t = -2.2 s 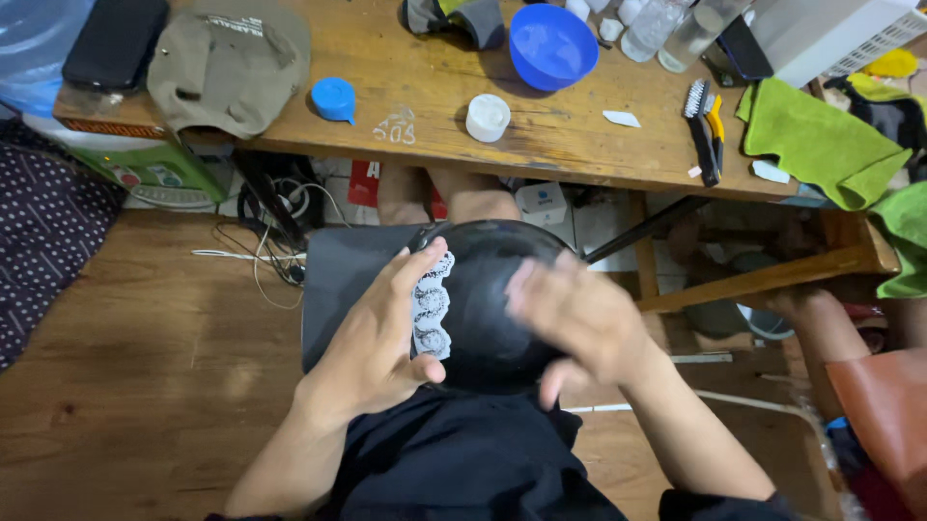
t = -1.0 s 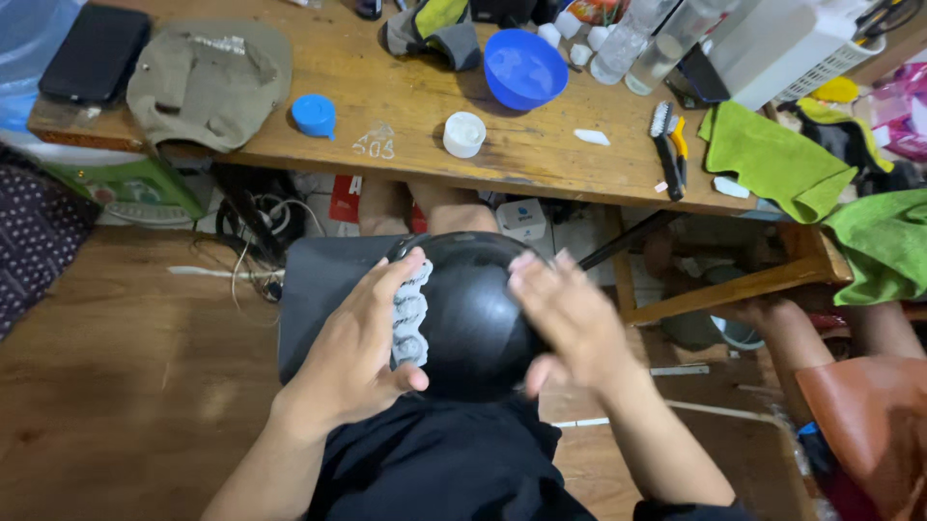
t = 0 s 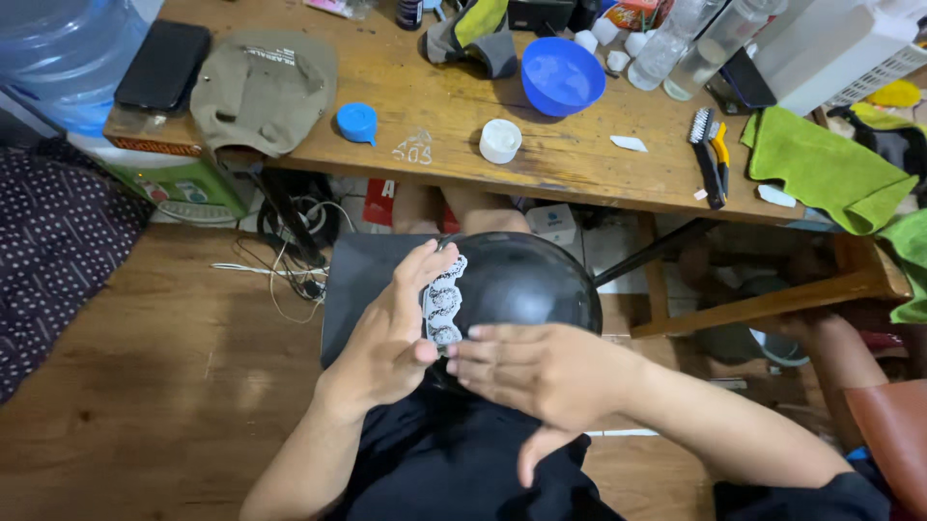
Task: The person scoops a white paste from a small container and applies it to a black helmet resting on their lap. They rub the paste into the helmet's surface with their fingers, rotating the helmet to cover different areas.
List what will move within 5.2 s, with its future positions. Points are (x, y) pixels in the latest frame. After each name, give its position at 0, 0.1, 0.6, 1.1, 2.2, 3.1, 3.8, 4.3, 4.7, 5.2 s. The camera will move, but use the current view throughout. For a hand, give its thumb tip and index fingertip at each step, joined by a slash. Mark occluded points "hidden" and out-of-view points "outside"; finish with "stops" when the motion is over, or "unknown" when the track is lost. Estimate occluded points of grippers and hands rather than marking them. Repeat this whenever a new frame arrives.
left hand: (423, 359)/(431, 243) (424, 368)/(433, 246) (426, 367)/(428, 248) (428, 372)/(431, 251) (430, 394)/(434, 259) (426, 396)/(431, 262) (427, 383)/(430, 261) (428, 384)/(431, 264) (428, 390)/(424, 265) (442, 369)/(432, 246)
right hand: (527, 471)/(460, 361) (521, 434)/(467, 332) (526, 469)/(458, 361) (515, 405)/(472, 306) (499, 390)/(474, 280) (467, 393)/(455, 293) (488, 437)/(469, 343) (492, 414)/(464, 321) (541, 404)/(478, 319) (539, 408)/(505, 298)

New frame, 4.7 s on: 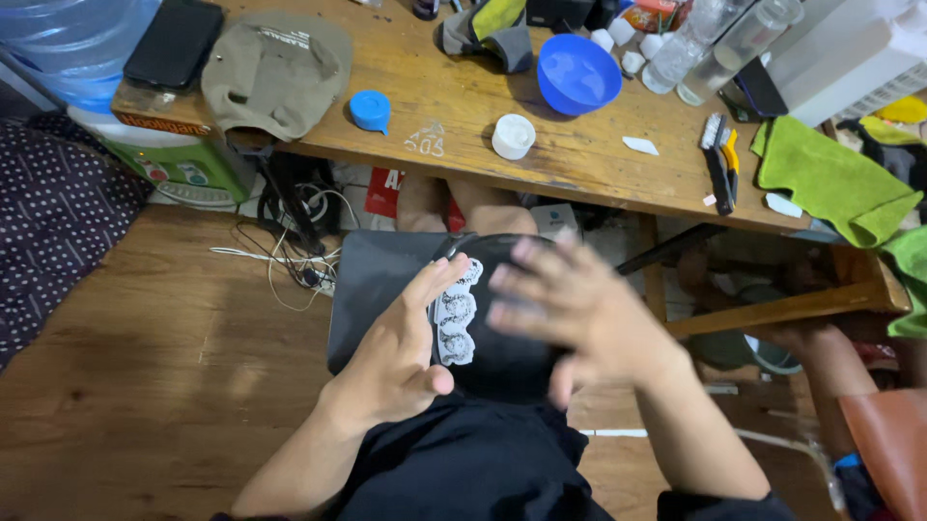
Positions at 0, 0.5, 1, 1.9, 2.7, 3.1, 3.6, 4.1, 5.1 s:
black helmet with visor and stickers: (498, 316) (498, 306) (503, 307) (503, 312) (508, 316) (511, 315) (517, 338) (502, 310) (543, 292)
left hand: (442, 385)/(439, 260) (455, 364)/(446, 241) (457, 369)/(451, 243) (458, 376)/(451, 249) (455, 365)/(441, 250) (458, 369)/(440, 247) (448, 439)/(445, 294) (512, 210)/(498, 229) (526, 208)/(498, 219)
right hand: (552, 404)/(490, 317) (548, 408)/(517, 296) (516, 466)/(486, 373) (531, 383)/(521, 280) (497, 445)/(517, 323) (540, 334)/(550, 252) (539, 443)/(533, 392) (505, 378)/(530, 345) (609, 345)/(611, 253)

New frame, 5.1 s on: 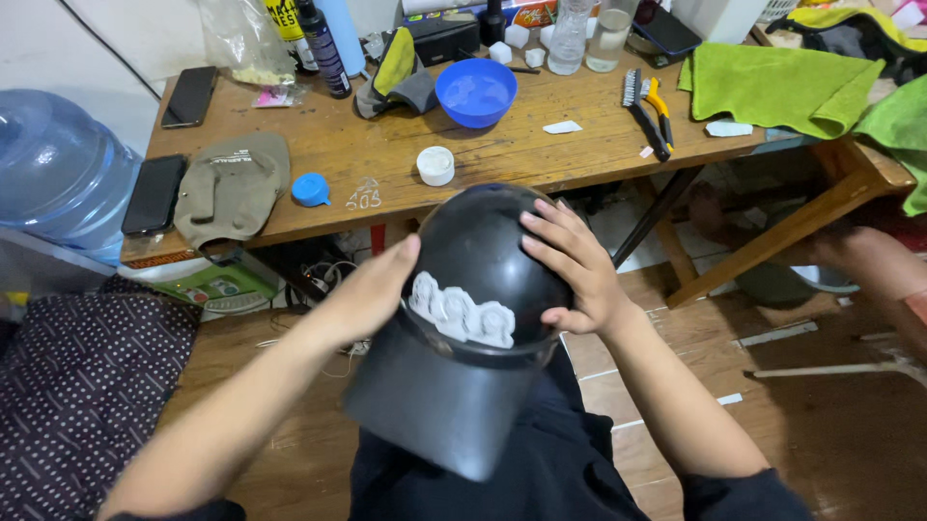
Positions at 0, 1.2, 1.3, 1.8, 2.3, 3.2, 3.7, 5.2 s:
black helmet with visor and stickers: (475, 297) (473, 323) (476, 321) (476, 315) (474, 320) (478, 317) (480, 317) (491, 315)
left hand: (424, 231)/(430, 245) (436, 350)/(394, 309) (443, 350)/(398, 306) (442, 344)/(399, 300) (426, 342)/(391, 301) (426, 345)/(393, 304) (432, 344)/(393, 302) (457, 348)/(413, 299)
right hand: (542, 325)/(521, 241) (522, 351)/(510, 270) (503, 354)/(499, 267) (486, 389)/(474, 287) (526, 341)/(523, 266) (533, 384)/(477, 300) (570, 342)/(534, 260) (503, 368)/(479, 261)

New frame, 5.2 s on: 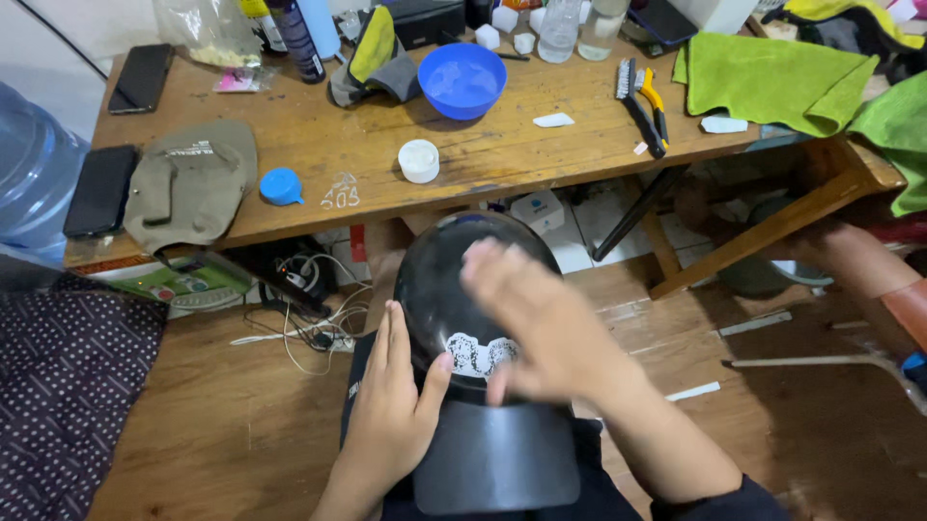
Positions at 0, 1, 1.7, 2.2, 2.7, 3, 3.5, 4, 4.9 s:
black helmet with visor and stickers: (481, 326) (488, 329) (483, 335) (472, 341) (486, 345) (486, 343) (479, 343) (476, 332) (482, 325)
left hand: (444, 359)/(396, 305) (451, 360)/(403, 304) (476, 374)/(420, 311) (510, 395)/(433, 315) (522, 386)/(446, 316) (511, 382)/(438, 310) (494, 378)/(429, 311) (469, 376)/(408, 309) (436, 371)/(392, 311)
right hand: (495, 390)/(468, 269) (490, 363)/(487, 276) (477, 389)/(473, 288) (470, 412)/(442, 331) (477, 319)/(461, 277) (505, 276)/(480, 252) (540, 386)/(511, 282) (522, 441)/(490, 317) (440, 468)/(435, 330)

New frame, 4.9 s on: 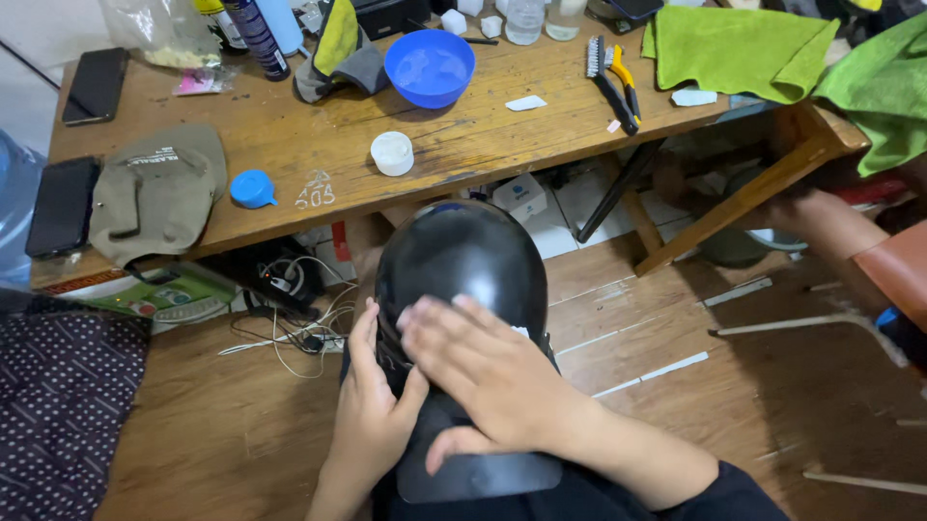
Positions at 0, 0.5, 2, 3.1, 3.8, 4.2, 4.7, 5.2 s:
black helmet with visor and stickers: (463, 316) (457, 309) (457, 289) (469, 332) (485, 297) (472, 297) (463, 302) (458, 299)
left hand: (421, 365)/(373, 309) (406, 347)/(367, 292) (398, 356)/(379, 266) (465, 323)/(495, 277) (459, 240)/(480, 204) (450, 235)/(469, 203) (425, 253)/(443, 216) (409, 287)/(425, 242)
right hand: (429, 460)/(415, 324) (559, 322)/(542, 261) (553, 325)/(558, 237) (496, 327)/(479, 260) (559, 314)/(542, 266) (500, 316)/(465, 269) (552, 258)/(520, 214) (448, 156)/(453, 149)

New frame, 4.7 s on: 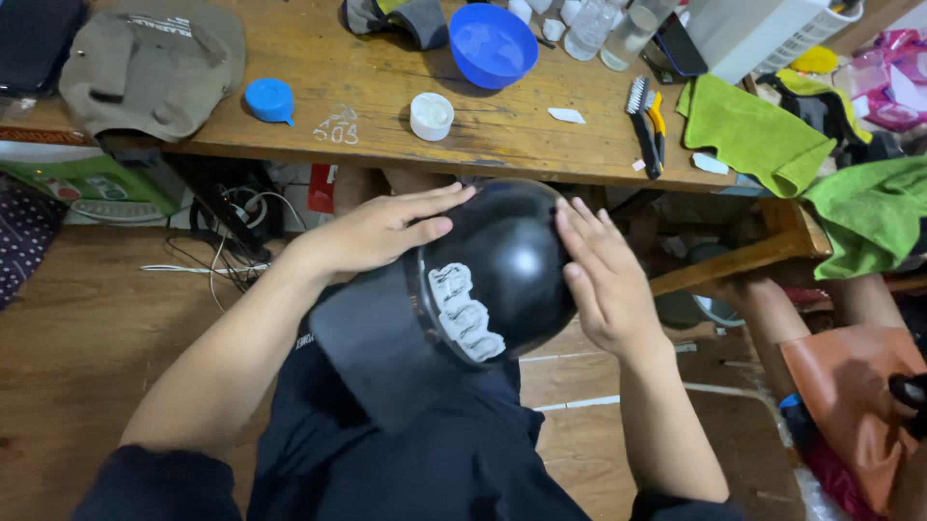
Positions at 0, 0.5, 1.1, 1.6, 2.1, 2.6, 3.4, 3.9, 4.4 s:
black helmet with visor and stickers: (471, 284) (467, 279) (459, 243) (457, 222) (454, 222) (453, 220) (453, 221) (452, 225) (450, 263)
left hand: (448, 223)/(473, 193) (420, 252)/(447, 212) (408, 229)/(440, 203) stops
right hand: (574, 267)/(555, 214) (489, 135)/(498, 130) (434, 144)/(435, 110) (438, 136)/(443, 116) (438, 136)/(444, 117) (442, 143)/(447, 115) (448, 144)/(451, 113) (499, 103)/(494, 71) (560, 212)/(562, 171)

